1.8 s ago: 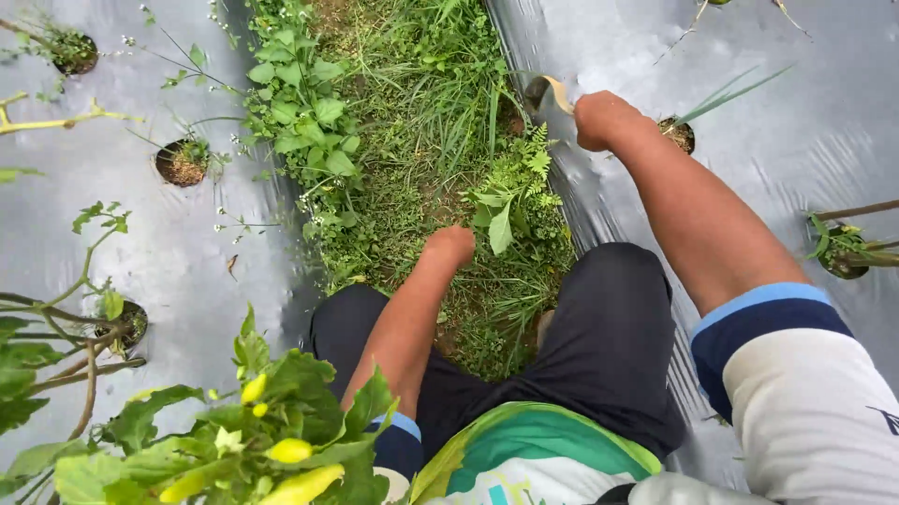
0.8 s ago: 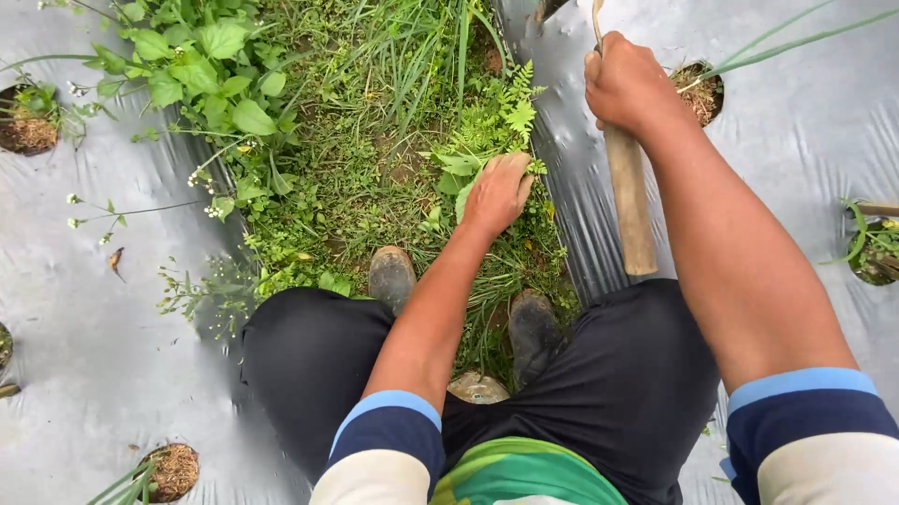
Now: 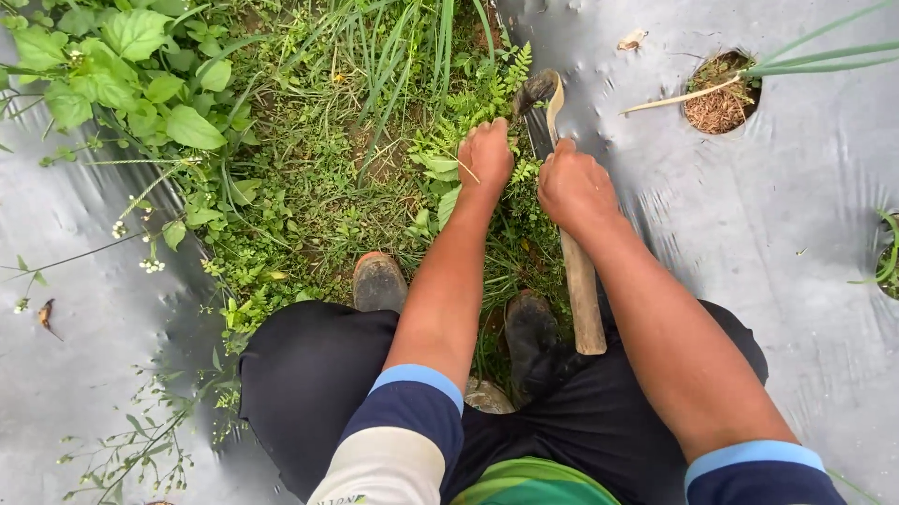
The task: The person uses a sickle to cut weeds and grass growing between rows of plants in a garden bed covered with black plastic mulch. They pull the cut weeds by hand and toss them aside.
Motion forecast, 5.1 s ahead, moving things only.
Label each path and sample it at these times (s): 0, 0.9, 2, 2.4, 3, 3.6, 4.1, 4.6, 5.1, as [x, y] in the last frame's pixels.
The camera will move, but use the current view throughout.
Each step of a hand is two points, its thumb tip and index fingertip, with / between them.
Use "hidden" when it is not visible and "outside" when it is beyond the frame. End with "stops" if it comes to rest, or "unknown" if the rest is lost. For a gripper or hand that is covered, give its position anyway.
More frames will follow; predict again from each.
sickle with wooden handle: [566, 196] [561, 206] [558, 232] [566, 257] [592, 214] [613, 161] [563, 159] [559, 196] [562, 186]
broad-leaved weed: [445, 182] [441, 188] [405, 190] [371, 195] [266, 185] [348, 187] stops
fern-like weed: [485, 101] [485, 101] [485, 101] [485, 101] [485, 101] [485, 101] [452, 152] [446, 168] [445, 170]
left hand: [496, 145]/[502, 132] [509, 140]/[497, 143] [473, 159]/[474, 164] [457, 168]/[454, 175] [345, 140]/[351, 147] [535, 103]/[547, 77] [501, 109]/[500, 107] [489, 127]/[496, 114] [486, 119]/[491, 117]
right hand: [552, 158]/[560, 167] [547, 171]/[552, 173] [528, 202]/[539, 192] [541, 218]/[547, 240] [584, 178]/[586, 182] [609, 118]/[617, 125] [553, 132]/[563, 138] [549, 165]/[550, 169] [548, 158]/[554, 162]

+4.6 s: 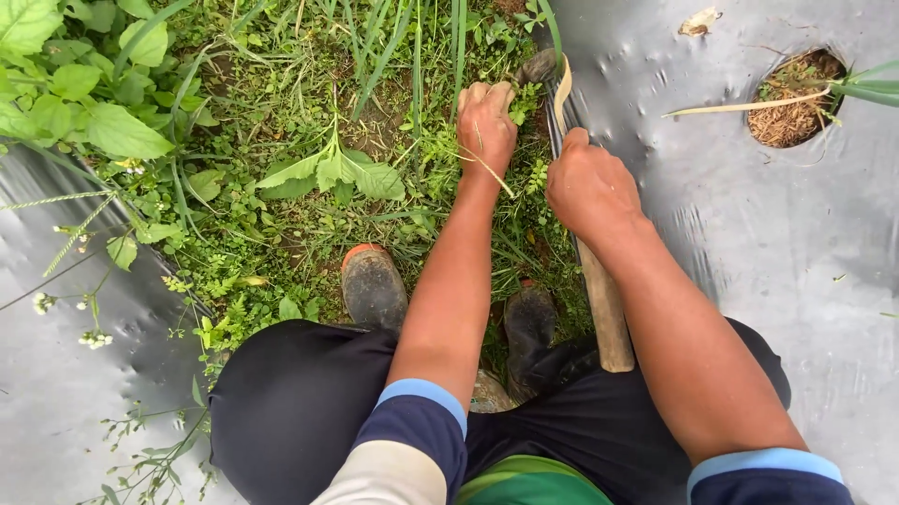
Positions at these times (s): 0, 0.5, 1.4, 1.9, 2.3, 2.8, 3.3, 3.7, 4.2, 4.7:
sickle with wooden handle: [583, 203] [589, 196] [562, 201] [557, 212] [563, 219] [580, 201] [582, 210] [581, 206] [582, 189] [582, 163]
left hand: [498, 102]/[507, 86] [496, 93]/[500, 90] [488, 116]/[485, 108] [485, 115]/[484, 112] [493, 112]/[489, 117] [505, 113]/[503, 122] [506, 113]/[503, 120] [496, 108]/[493, 114] [523, 102]/[477, 66] [517, 105]/[502, 99]
right hand: [575, 168]/[574, 169] [576, 164]/[581, 165] [556, 162]/[557, 159] [546, 162]/[550, 165] [554, 171]/[560, 158] [576, 164]/[577, 160] [576, 169]/[576, 164] [569, 160]/[578, 158] [571, 154]/[581, 151] [571, 137]/[583, 125]

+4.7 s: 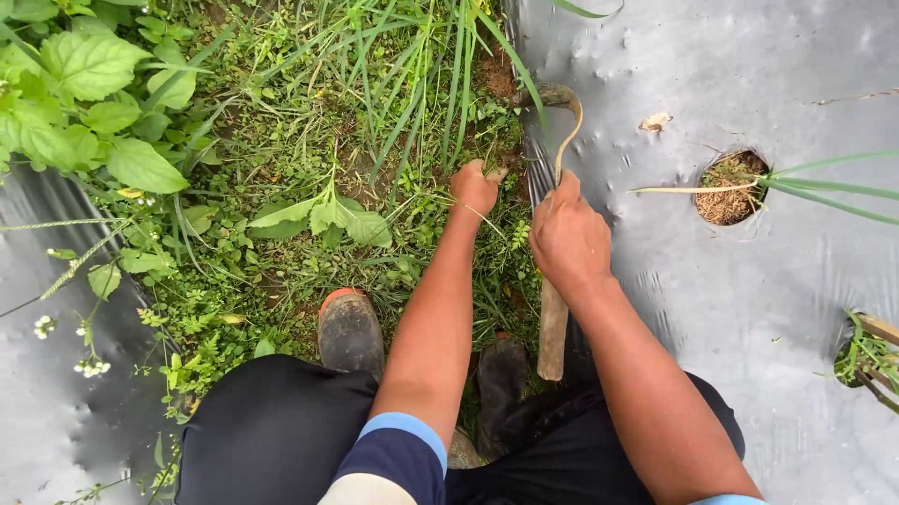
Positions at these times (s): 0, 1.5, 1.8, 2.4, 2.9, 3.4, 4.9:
sickle with wooden handle: [560, 224] [590, 269] [581, 249] [585, 230] [588, 228] [589, 232] [594, 236]
left hand: [499, 170]/[485, 163] [480, 156]/[479, 142] [484, 141]/[488, 125] [504, 100]/[484, 103] [480, 123]/[482, 123] [489, 95]/[455, 77] [481, 92]/[487, 112]
right hand: [553, 202]/[562, 192] [585, 241]/[588, 238] [578, 215]/[583, 218] [577, 196]/[579, 186] [585, 196]/[586, 186] [582, 210]/[582, 216] [587, 201]/[587, 193]

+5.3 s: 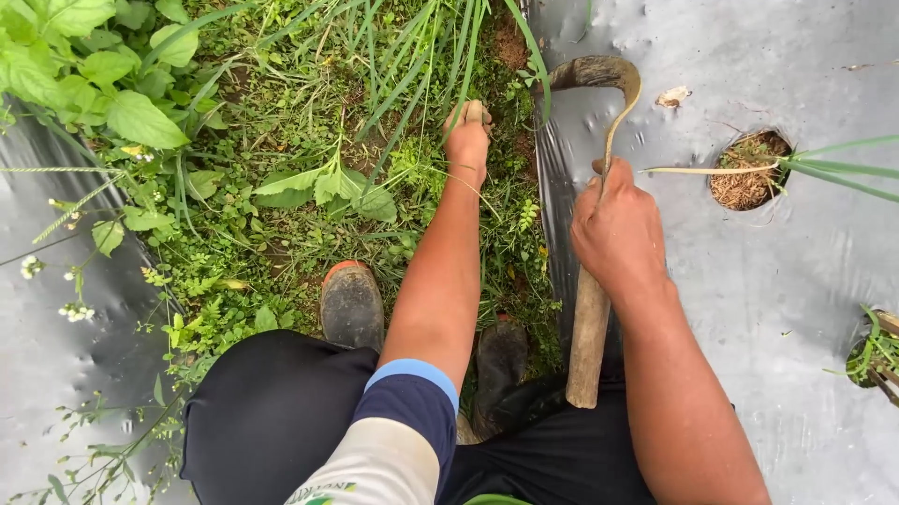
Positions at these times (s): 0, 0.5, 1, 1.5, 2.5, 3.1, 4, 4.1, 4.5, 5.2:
sickle with wooden handle: [598, 222] [611, 231] [614, 226] [617, 230] [601, 264] [588, 258] [588, 276] [588, 288] [581, 298] [584, 273]
left hand: [478, 108]/[486, 117] [527, 89]/[510, 57] [512, 86]/[510, 77] [535, 71]/[534, 75] [511, 181]/[499, 164] [531, 198]/[518, 194] [536, 223]/[507, 192] [542, 237]/[512, 213] [504, 228]/[509, 227] [520, 199]/[516, 139]
right hand: [596, 184]/[599, 174] [615, 193]/[614, 179] [616, 186]/[619, 176] [618, 199]/[616, 201] [603, 227]/[602, 233] [578, 222]/[586, 222] [579, 240]/[584, 240] [574, 251]/[583, 251] [568, 260]/[576, 254] [574, 237]/[581, 240]

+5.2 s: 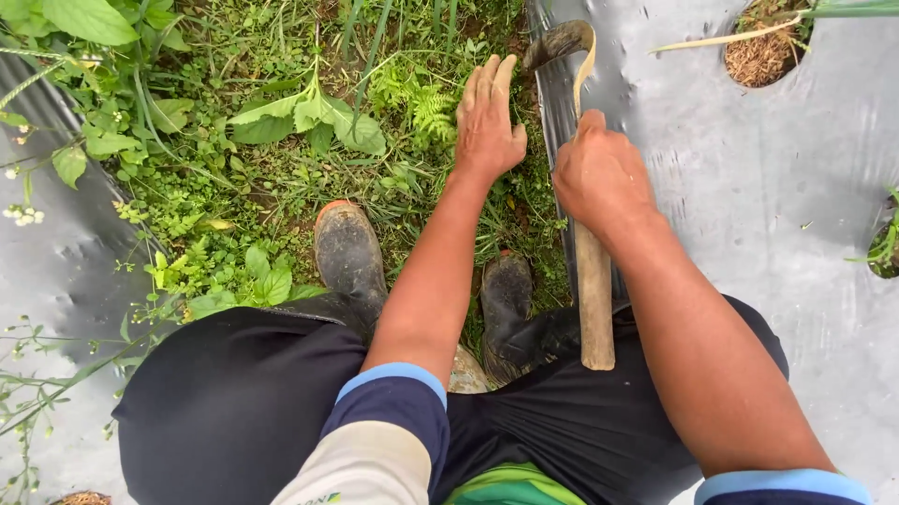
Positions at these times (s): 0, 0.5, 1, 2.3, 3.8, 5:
sickle with wooden handle: [590, 185] [558, 160] [548, 162] [559, 160] [606, 224] [624, 321]
left hand: [516, 126]/[508, 55] [471, 111]/[471, 83] [482, 134]/[478, 125] [488, 166]/[494, 170] [531, 173]/[509, 158] [549, 238]/[543, 233]
right hand: [578, 146]/[585, 151] [548, 118]/[547, 120] [516, 109]/[530, 113] [541, 129]/[549, 122] [595, 187]/[596, 186] [616, 284]/[614, 264]

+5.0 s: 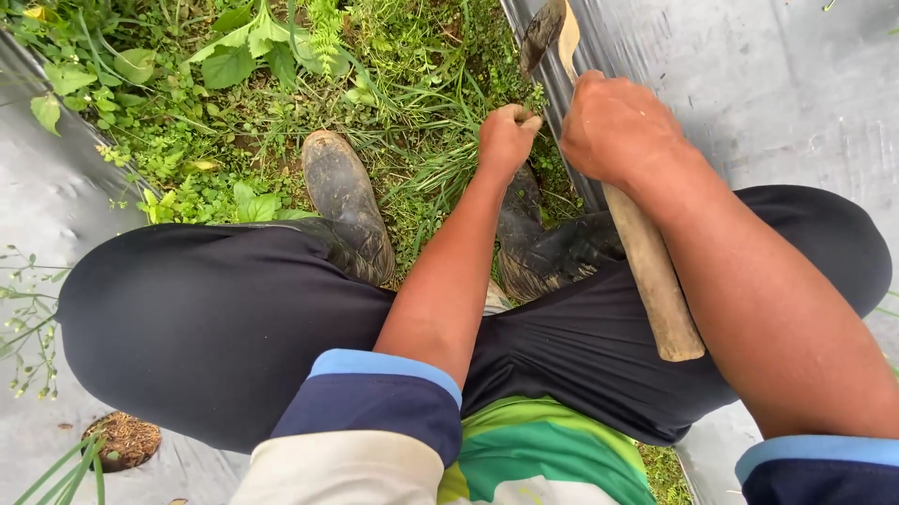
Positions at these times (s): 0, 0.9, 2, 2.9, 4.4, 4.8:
sickle with wooden handle: [615, 168] [618, 141] [587, 139] [421, 206] [425, 197] [423, 195]
tuft of thin grass: [452, 166] [410, 144] [328, 157] [361, 160] stops
left hand: [538, 121]/[533, 120] [443, 152]/[476, 125] [391, 226]/[412, 157] [353, 236]/[375, 162] [267, 228]/[273, 134] [293, 229]/[304, 131]
right hand: [593, 121]/[595, 108] [577, 66]/[597, 69] [565, 67]/[560, 76] [449, 183]/[430, 181] [440, 163]/[426, 167] [440, 164]/[428, 166]

